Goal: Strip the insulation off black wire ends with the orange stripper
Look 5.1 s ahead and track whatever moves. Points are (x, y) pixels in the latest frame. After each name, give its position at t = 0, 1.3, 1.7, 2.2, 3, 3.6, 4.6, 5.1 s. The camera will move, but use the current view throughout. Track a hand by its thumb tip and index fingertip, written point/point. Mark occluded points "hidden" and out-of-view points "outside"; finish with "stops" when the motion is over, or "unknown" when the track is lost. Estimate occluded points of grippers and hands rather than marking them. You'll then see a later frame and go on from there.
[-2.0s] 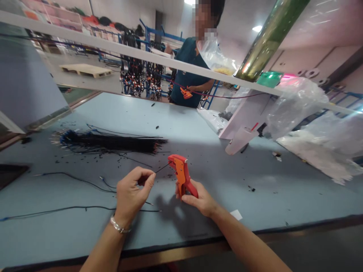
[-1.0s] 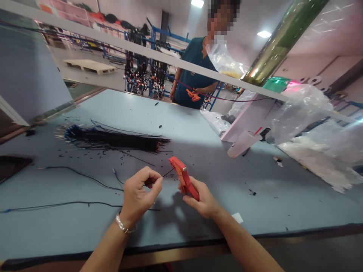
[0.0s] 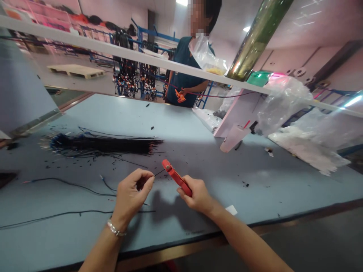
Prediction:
orange and red wire stripper: (176, 177) (179, 175) (180, 172) (184, 173) (185, 178) stops
left hand: (153, 178)/(152, 181) (149, 175)/(149, 181) (150, 176)/(150, 181) (149, 174)/(148, 178) (153, 178)/(152, 184) (153, 180)/(152, 189) (152, 179)/(152, 188) (150, 177)/(149, 188)
right hand: (179, 190)/(182, 189) (183, 198)/(179, 191) (184, 196)/(180, 191) (188, 197)/(177, 182) (179, 192)/(180, 193) (177, 192)/(178, 192) (174, 189)/(180, 193) (176, 192)/(179, 192)

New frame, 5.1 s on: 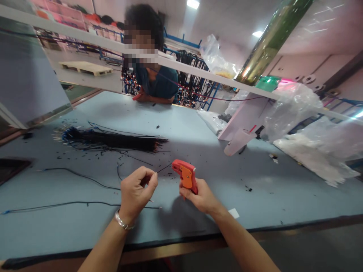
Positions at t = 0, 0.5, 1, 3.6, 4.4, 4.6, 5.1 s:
orange and red wire stripper: (187, 176) (184, 176) (183, 175) hidden hidden hidden (194, 173)
thin black wire: (132, 185) (133, 185) (133, 186) (149, 190) (146, 193) (139, 195) (136, 189)
left hand: (155, 174)/(154, 184) (157, 175)/(155, 184) (157, 176)/(156, 184) (167, 174)/(169, 173) (165, 176)/(166, 175) (161, 177)/(163, 179) (161, 175)/(162, 180)

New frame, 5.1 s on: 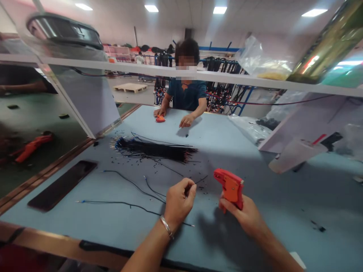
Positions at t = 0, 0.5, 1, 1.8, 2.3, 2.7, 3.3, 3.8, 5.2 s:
orange and red wire stripper: (231, 189) (245, 181) (260, 183) (245, 178) (225, 187) (223, 186) (212, 192) (210, 191) (214, 183)
thin black wire: (170, 196) (171, 197) (170, 197) (168, 186) (173, 189) (177, 196) (179, 195) (179, 197) (177, 199)
left hand: (194, 187)/(194, 192) (194, 187)/(193, 191) (192, 186)/(193, 190) (189, 180)/(190, 180) (192, 183)/(193, 188) (199, 191)/(200, 198) (202, 194)/(200, 203) (203, 194)/(201, 201) (204, 192)/(204, 198)
right hand: (223, 199)/(224, 204) (230, 191)/(228, 192) (239, 189)/(238, 186) (235, 192)/(234, 193) (220, 208)/(215, 202) (215, 204)/(212, 199) (218, 204)/(215, 195) (215, 201)/(220, 204) (209, 199)/(218, 207)

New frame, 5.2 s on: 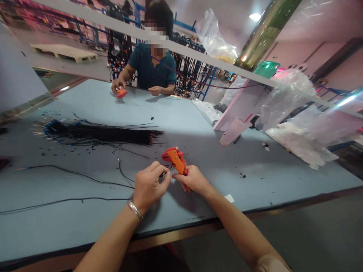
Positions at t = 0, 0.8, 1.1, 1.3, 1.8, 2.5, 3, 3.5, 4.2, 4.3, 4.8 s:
orange and red wire stripper: (178, 162) (179, 168) (181, 164) (190, 156) (197, 155) (197, 150) (188, 158) (179, 165) stops
thin black wire: (140, 183) (132, 186) (126, 187) (131, 190) (134, 192) (137, 185) (127, 185) (127, 175) stops
left hand: (167, 171)/(167, 177) (159, 159)/(159, 157) (154, 157)/(155, 160) (166, 166)/(164, 169) (177, 176)/(176, 176) (174, 175)/(174, 176) (149, 160)/(150, 165) (150, 160)/(151, 162) (153, 160)/(153, 166) stops
right hand: (173, 177)/(181, 181) (177, 187)/(172, 185) (178, 180)/(172, 179) (183, 169)/(177, 165) (184, 168)/(182, 162) (186, 179)/(185, 157) (187, 184)/(179, 161) (186, 189)/(177, 177) (183, 191)/(175, 176) (183, 192)/(175, 176) (185, 191)/(178, 181)

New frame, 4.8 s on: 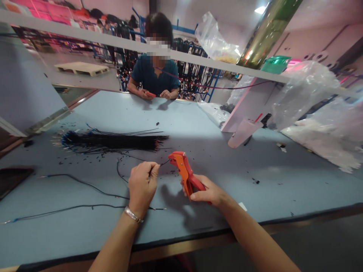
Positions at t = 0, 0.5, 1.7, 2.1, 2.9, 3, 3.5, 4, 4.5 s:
right hand: (191, 199)/(184, 187) (185, 199)/(185, 191) (182, 197)/(185, 193) (183, 196)/(185, 192) (185, 201)/(182, 193) (184, 202)/(182, 194) (181, 198)/(184, 194) (183, 200)/(180, 193) (188, 197)/(182, 187)

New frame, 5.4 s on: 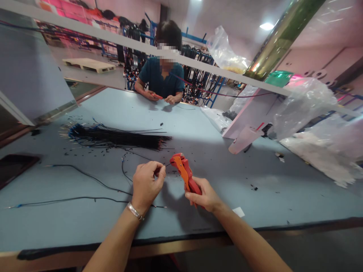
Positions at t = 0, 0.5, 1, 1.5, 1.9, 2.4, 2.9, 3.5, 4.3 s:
orange and red wire stripper: (185, 173) (187, 170) (190, 169) (183, 175) (200, 162) (201, 166) stops
thin black wire: (138, 180) (138, 181) (135, 181) (137, 181) (126, 170) (131, 175) (131, 177) (122, 188) (118, 171)
left hand: (163, 167)/(162, 173) (161, 166)/(161, 171) (161, 166)/(160, 171) (161, 168)/(162, 171) (151, 162)/(152, 161) (151, 170)/(155, 169) (111, 158)/(107, 158) (110, 155)/(107, 158) (127, 146)/(127, 150)
right hand: (184, 196)/(188, 192) (190, 195)/(183, 186) (191, 198)/(183, 187) (191, 200)/(181, 190) (203, 176)/(191, 171) (205, 172)/(197, 167) stops

